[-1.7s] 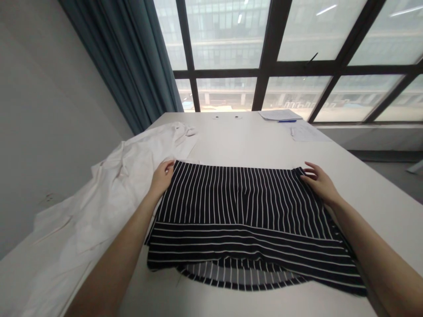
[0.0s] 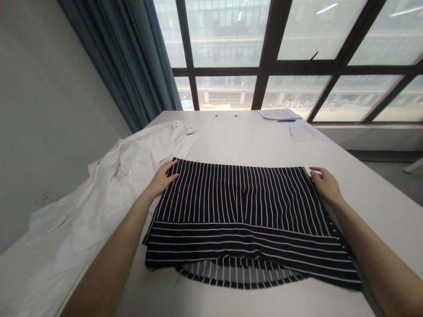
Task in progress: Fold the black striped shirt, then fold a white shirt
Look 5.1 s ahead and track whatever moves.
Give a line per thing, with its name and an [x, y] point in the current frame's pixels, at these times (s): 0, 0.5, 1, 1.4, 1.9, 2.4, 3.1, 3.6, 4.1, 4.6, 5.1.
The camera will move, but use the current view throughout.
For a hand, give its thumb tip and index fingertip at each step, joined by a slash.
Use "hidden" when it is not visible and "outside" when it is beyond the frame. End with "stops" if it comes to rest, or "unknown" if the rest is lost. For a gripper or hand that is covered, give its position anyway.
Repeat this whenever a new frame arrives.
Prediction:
left hand: [178, 173]/[177, 160] [178, 173]/[178, 161] [199, 175]/[201, 165] [231, 205]/[238, 192] [234, 214]/[245, 216] [239, 227]/[248, 223] [241, 233]/[250, 221] [241, 233]/[247, 216] [244, 244]/[252, 224] [245, 245]/[252, 221] [246, 254]/[244, 213]
right hand: [310, 172]/[309, 169] [300, 174]/[305, 161] [279, 178]/[275, 168] [256, 196]/[252, 184] [257, 195]/[251, 185] [249, 190]/[237, 188] [235, 181]/[231, 181] [238, 181]/[232, 177] [233, 180]/[229, 168] [235, 169]/[234, 162] [263, 224]/[256, 206]

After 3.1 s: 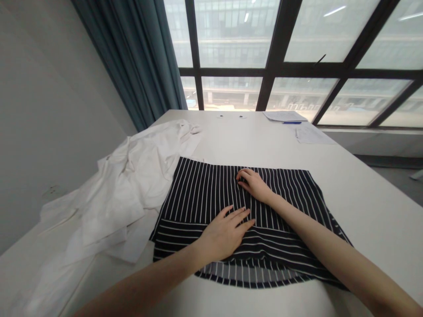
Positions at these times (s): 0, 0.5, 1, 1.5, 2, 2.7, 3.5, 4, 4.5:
left hand: [246, 233]/[255, 222] [246, 233]/[252, 216] [250, 244]/[258, 224] [251, 245]/[257, 221] [252, 254]/[249, 213] [243, 268]/[247, 229] [195, 248]/[203, 219] [169, 222]/[170, 208] [167, 222]/[164, 209]
right hand: [241, 181]/[236, 181] [243, 181]/[237, 177] [238, 180]/[234, 168] [240, 169]/[239, 162] [268, 226]/[261, 207] [258, 245]/[247, 223] [292, 249]/[283, 223] [333, 229]/[330, 214] [337, 232]/[335, 218]

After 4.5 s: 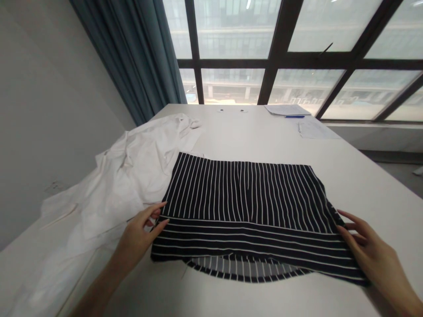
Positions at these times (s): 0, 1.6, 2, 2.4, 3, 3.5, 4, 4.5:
black striped shirt: [249, 215] [264, 226] [264, 226] [265, 226] [264, 225] [275, 227] [238, 229] [228, 229]
left hand: [167, 217]/[164, 204] [174, 228]/[183, 219] [187, 246]/[199, 223] [179, 229]/[190, 219] [230, 230]/[242, 213] [231, 198]/[236, 191] [209, 165]/[216, 168] [196, 179]/[197, 163]

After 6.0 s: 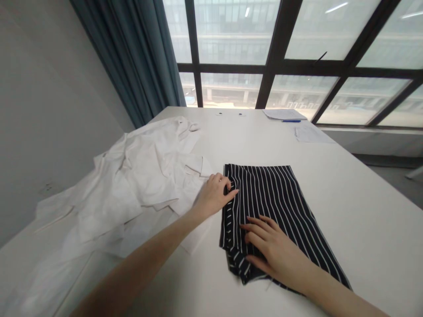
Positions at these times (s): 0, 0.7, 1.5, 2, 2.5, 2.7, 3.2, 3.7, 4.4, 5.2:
black striped shirt: [270, 220] [267, 223] [258, 225] [255, 224] stops
left hand: [236, 189]/[230, 188] [229, 191]/[223, 194] [242, 204]/[243, 188] [233, 191]/[230, 174] [228, 180]/[224, 171] [225, 169]/[224, 167] [217, 162]/[218, 164] [252, 210]/[251, 192] [234, 201]/[231, 183] [244, 211]/[244, 198]
right hand: [247, 256]/[244, 244] [242, 252]/[236, 255] [269, 223]/[256, 216] [268, 192]/[261, 186] [265, 184]/[264, 172] [266, 181]/[264, 171] [269, 165]/[266, 165] [264, 177]/[257, 172] [252, 201]/[247, 188] [286, 213]/[273, 201]

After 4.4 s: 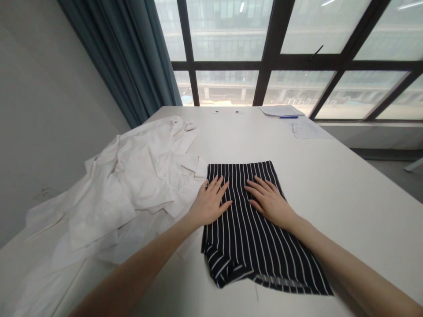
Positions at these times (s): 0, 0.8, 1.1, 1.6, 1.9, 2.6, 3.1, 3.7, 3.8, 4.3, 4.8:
left hand: [231, 201]/[228, 183] [241, 211]/[241, 198] [293, 285]/[305, 260] [290, 293]/[307, 271] [292, 295]/[309, 270] [288, 290]/[306, 273] [236, 194]/[239, 182] [217, 179]/[215, 180] [215, 178]/[212, 180] [217, 176]/[213, 179] [213, 176]/[213, 173]
right hand: [250, 200]/[244, 187] [283, 212]/[269, 200] [271, 192]/[263, 179] [261, 179]/[256, 168] [263, 169]/[258, 162] [274, 165]/[272, 165] [276, 167]/[270, 165] [275, 168]/[269, 165] [275, 167]/[269, 164] [261, 172]/[253, 172] [250, 182]/[242, 180]

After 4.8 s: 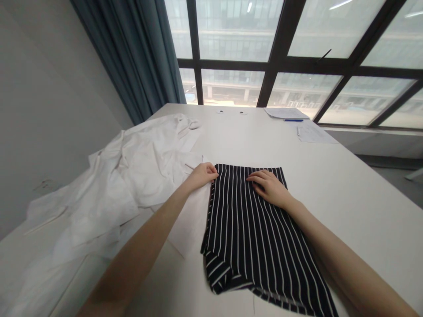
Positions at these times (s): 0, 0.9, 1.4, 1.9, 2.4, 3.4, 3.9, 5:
left hand: [218, 176]/[217, 173] [219, 177]/[224, 169] [237, 190]/[237, 177] [221, 175]/[220, 162] [220, 177]/[224, 163] [221, 175]/[225, 170] [217, 174]/[222, 163] [241, 191]/[239, 173]
right hand: [255, 184]/[246, 181] [250, 186]/[243, 177] [259, 178]/[254, 169] [271, 173]/[267, 169] [271, 172]/[269, 171] [270, 173]/[266, 168] [264, 177]/[257, 172] [253, 183]/[246, 173]

